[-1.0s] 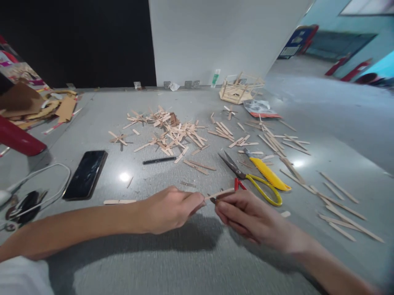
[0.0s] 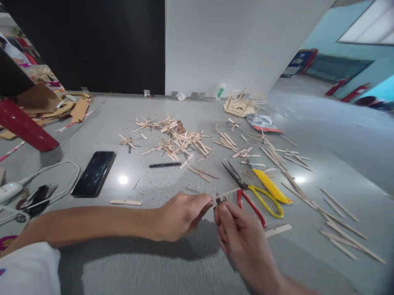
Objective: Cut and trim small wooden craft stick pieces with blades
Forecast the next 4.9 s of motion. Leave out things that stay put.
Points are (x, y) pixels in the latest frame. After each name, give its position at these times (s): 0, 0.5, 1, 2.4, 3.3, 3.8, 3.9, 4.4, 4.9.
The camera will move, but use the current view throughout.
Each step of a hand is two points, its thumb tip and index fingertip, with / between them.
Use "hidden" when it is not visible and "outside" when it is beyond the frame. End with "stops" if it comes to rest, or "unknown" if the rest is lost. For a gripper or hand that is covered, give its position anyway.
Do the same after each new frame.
wooden craft stick: (222, 196) (220, 202) (221, 202) (219, 196) (211, 190) (212, 193) (209, 188) (211, 184) (218, 196)
slim yellow and metal utility knife: (220, 202) (221, 207) (222, 207) (222, 201) (212, 197) (214, 196) (211, 194) (237, 213) (252, 234)
left hand: (206, 208)/(205, 217) (201, 213)/(205, 218) (208, 215)/(205, 221) (204, 200)/(202, 211) (196, 206)/(199, 212) (199, 207)/(200, 212) (199, 205)/(199, 209) (203, 192)/(198, 203) (213, 197)/(202, 218)
right hand: (215, 201)/(219, 224) (219, 207)/(236, 230) (222, 210)/(243, 227) (225, 202)/(234, 222) (213, 199)/(219, 217) (218, 199)/(230, 215) (212, 195)/(222, 213) (219, 190)/(212, 207) (225, 210)/(219, 225)

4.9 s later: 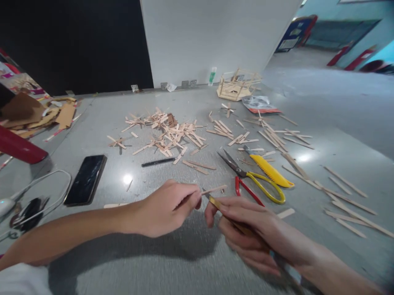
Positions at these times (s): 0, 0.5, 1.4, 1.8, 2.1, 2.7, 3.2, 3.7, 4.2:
wooden craft stick: (209, 191) (201, 185) (194, 174) (194, 173) (193, 172) (194, 178) (195, 181) (190, 169) (190, 171)
slim yellow and metal utility knife: (245, 230) (207, 190) (194, 180) (194, 178) (194, 177) (194, 181) (195, 184) (211, 179) (206, 202)
left hand: (203, 193)/(194, 216) (197, 193)/(191, 203) (188, 185)/(186, 192) (189, 182)/(183, 190) (188, 182)/(183, 190) (186, 187)/(184, 194) (189, 190)/(186, 194) (187, 176)/(188, 187) (188, 173)/(189, 189)
right hand: (215, 207)/(211, 223) (206, 191)/(218, 209) (191, 183)/(204, 196) (192, 179)/(200, 193) (190, 181)/(198, 194) (191, 183)/(202, 198) (193, 184)/(203, 202) (208, 174)/(204, 182) (208, 213)/(198, 204)

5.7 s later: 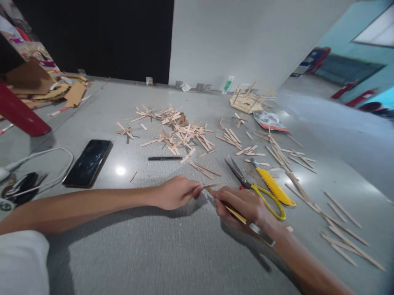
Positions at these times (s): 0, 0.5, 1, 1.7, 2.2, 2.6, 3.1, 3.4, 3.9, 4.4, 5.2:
wooden craft stick: (205, 187) (204, 186) (204, 186) (207, 181) (209, 183) (208, 181) (205, 173) (204, 173) (205, 175) (210, 194) (207, 182)
slim yellow and metal utility knife: (239, 216) (242, 203) (240, 215) (234, 215) (241, 220) (237, 209) (233, 199) (219, 210) (212, 207) (205, 218) (208, 188)
left hand: (202, 191)/(193, 200) (203, 189)/(193, 200) (202, 189)/(192, 200) (201, 182)/(195, 196) (205, 181)/(194, 198) (204, 180)/(194, 198) (199, 175)/(192, 191) (200, 173)/(191, 191) (199, 180)/(192, 193) (201, 197)/(191, 205) (200, 190)/(191, 197)
right hand: (222, 198)/(218, 207) (218, 192)/(220, 203) (216, 196)/(218, 209) (216, 201)/(209, 191) (226, 218)/(226, 194) unknown

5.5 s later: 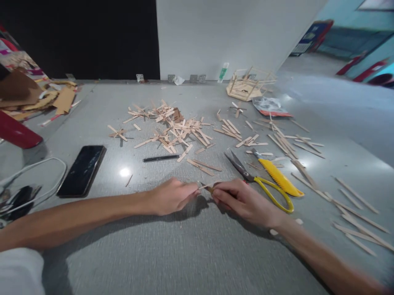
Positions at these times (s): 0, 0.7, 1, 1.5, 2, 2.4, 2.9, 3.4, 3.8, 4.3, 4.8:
slim yellow and metal utility knife: (209, 189) (209, 189) (237, 212) (229, 222) (230, 219) (225, 222) (212, 217) (210, 194) (206, 188) (210, 191) (213, 195)
left hand: (197, 192)/(189, 200) (200, 189)/(192, 200) (200, 182)/(191, 200) (198, 184)/(193, 200) (197, 189)/(191, 200) (197, 188)/(191, 199) (196, 189)/(190, 200) (200, 194)/(190, 202) (199, 189)/(188, 199) (199, 193)/(187, 202) (198, 199)/(188, 205)
right hand: (206, 190)/(219, 206) (211, 186)/(214, 206) (219, 193)/(202, 198) (216, 200)/(203, 205) (215, 202)/(203, 207) (213, 203)/(201, 207) (204, 205)/(199, 215) (211, 193)/(224, 210) (202, 189)/(214, 206) (211, 187)/(219, 204) (209, 194)/(222, 209)

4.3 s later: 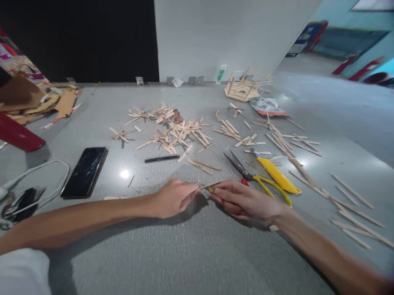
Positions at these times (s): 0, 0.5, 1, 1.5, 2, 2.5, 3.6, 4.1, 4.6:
wooden craft stick: (206, 187) (209, 191) (201, 175) (202, 174) (204, 176) (202, 179) (199, 178) (198, 175) (199, 171)
slim yellow and metal utility knife: (211, 190) (214, 194) (218, 206) (221, 219) (213, 188) (215, 185) (207, 183) (206, 184) (208, 190)
left hand: (200, 192)/(189, 201) (200, 198)/(190, 204) (198, 178)/(190, 194) (196, 178)/(193, 195) (200, 187)/(198, 186) (192, 188)/(192, 193) (194, 182)/(189, 192) (193, 179)/(187, 190) (192, 180)/(189, 188)
right hand: (212, 186)/(220, 203) (210, 192)/(223, 207) (205, 182)/(200, 197) (216, 196)/(203, 214) (213, 191)/(206, 185) (219, 189)/(207, 182) (207, 188)/(200, 182) (204, 189)/(198, 177) (204, 192)/(200, 173)

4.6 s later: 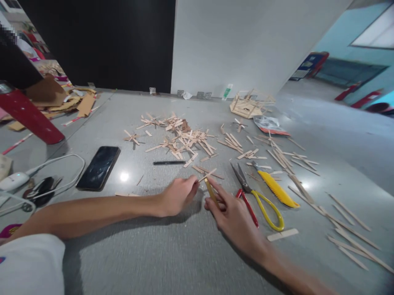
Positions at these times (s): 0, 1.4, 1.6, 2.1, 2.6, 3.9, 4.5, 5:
slim yellow and metal utility knife: (212, 195) (215, 198) (213, 199) (222, 189) (222, 184) (219, 191) (210, 195) (211, 196)
left hand: (198, 185)/(194, 192) (198, 191)/(194, 195) (197, 191)/(194, 196) (195, 188)/(191, 193) (193, 186)/(190, 191) (197, 193)/(195, 196) (194, 188)/(192, 192) (194, 183)/(193, 187)
right hand: (208, 196)/(205, 179) (218, 196)/(216, 197) (218, 199)/(217, 202) (223, 195)/(221, 200) (225, 195)/(223, 200) (213, 195)/(224, 209) (208, 197)/(212, 211) (213, 196)/(207, 206)

